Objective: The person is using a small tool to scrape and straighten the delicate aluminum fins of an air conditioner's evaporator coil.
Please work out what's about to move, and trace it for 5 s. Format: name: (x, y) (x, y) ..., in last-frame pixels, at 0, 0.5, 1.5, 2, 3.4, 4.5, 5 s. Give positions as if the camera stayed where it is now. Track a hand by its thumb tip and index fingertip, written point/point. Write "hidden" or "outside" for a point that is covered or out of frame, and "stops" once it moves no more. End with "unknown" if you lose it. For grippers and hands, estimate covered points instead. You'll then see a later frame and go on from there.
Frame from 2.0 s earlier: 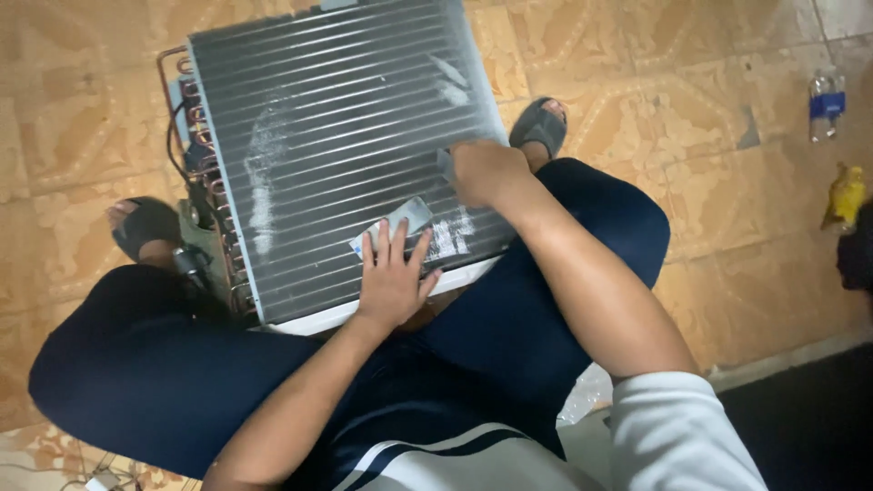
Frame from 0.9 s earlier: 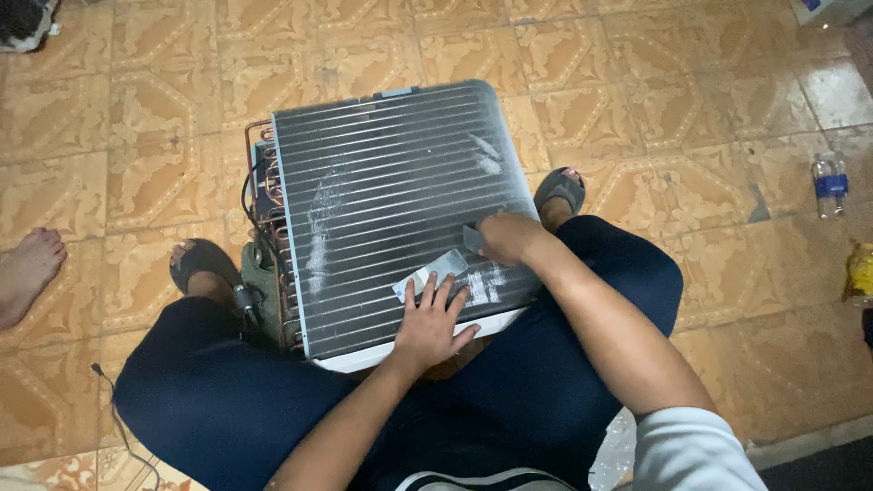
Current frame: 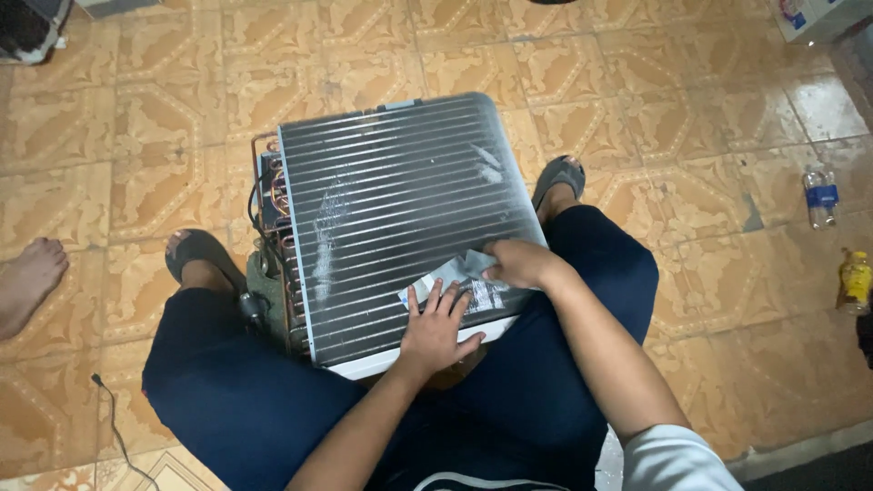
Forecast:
shiny rectangular metal strip: (435, 284) (435, 284) (435, 284) (443, 281) (457, 276) (474, 280) (477, 278)
left hand: (480, 336)/(468, 296) (481, 335)/(465, 300) (476, 321)/(464, 296) (485, 352)/(486, 307) (454, 295)/(450, 286) (465, 301)/(461, 293) (467, 301)/(466, 294)
right hand: (485, 274)/(487, 258) (470, 302)/(471, 264) (467, 302)/(468, 265) (465, 294)/(484, 263) (510, 271)/(508, 276) (504, 288)/(503, 285) (502, 283)/(503, 284)

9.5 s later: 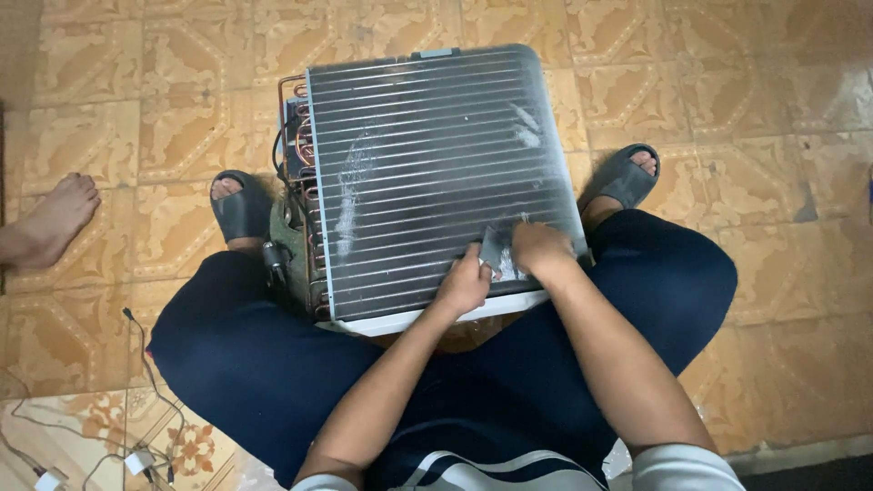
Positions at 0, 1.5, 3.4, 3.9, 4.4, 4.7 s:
dark gray metal scraper blade: hidden (525, 226) hidden hidden (554, 199) (549, 199)
shiny rectangular metal strip: (491, 250) (501, 245) (518, 230) (528, 227) (516, 232) (511, 232)
left hand: (485, 268)/(484, 258) (508, 277)/(496, 261) (521, 253)/(510, 239) (538, 255)/(524, 237) (525, 255)/(511, 242) (519, 252)/(506, 243)
right hand: (531, 262)/(527, 255) (526, 244)/(533, 234) unknown

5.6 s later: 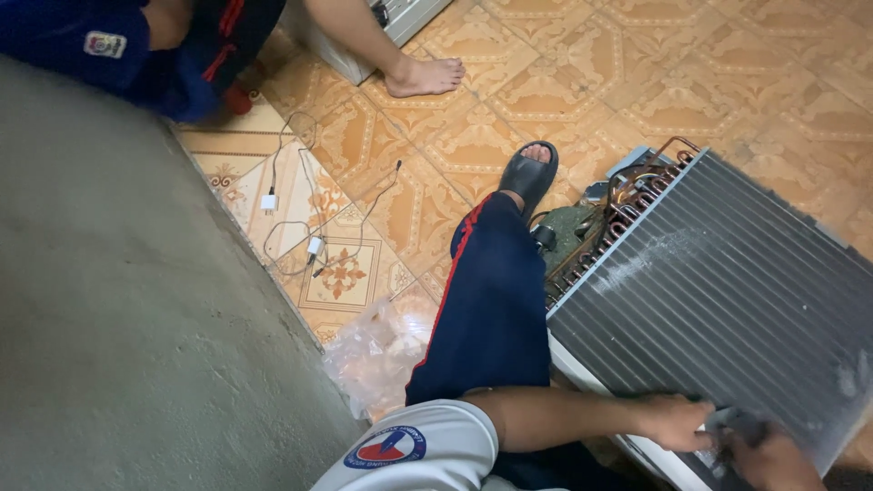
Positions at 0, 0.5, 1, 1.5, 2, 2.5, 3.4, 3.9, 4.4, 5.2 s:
dark gray metal scraper blade: (749, 427) (739, 423) (735, 430) (741, 464) (742, 462) (730, 445) (732, 440) (732, 439) (727, 436) (722, 435)
left hand: (706, 444)/(694, 424) (703, 441)/(689, 422) (701, 435)/(692, 422) (682, 440)/(693, 423) (695, 426)/(699, 409) (697, 434)/(698, 416) (696, 436)/(696, 416) (694, 433)/(695, 414) stops
right hand: (737, 441)/(757, 445) (726, 434)/(751, 439) (723, 445)/(742, 452) (743, 478)/(754, 479) (739, 488)/(758, 467) (721, 468)/(742, 465) (731, 464)/(742, 464) (730, 457)/(744, 442) (727, 455)/(740, 443) (724, 464)/(731, 442)

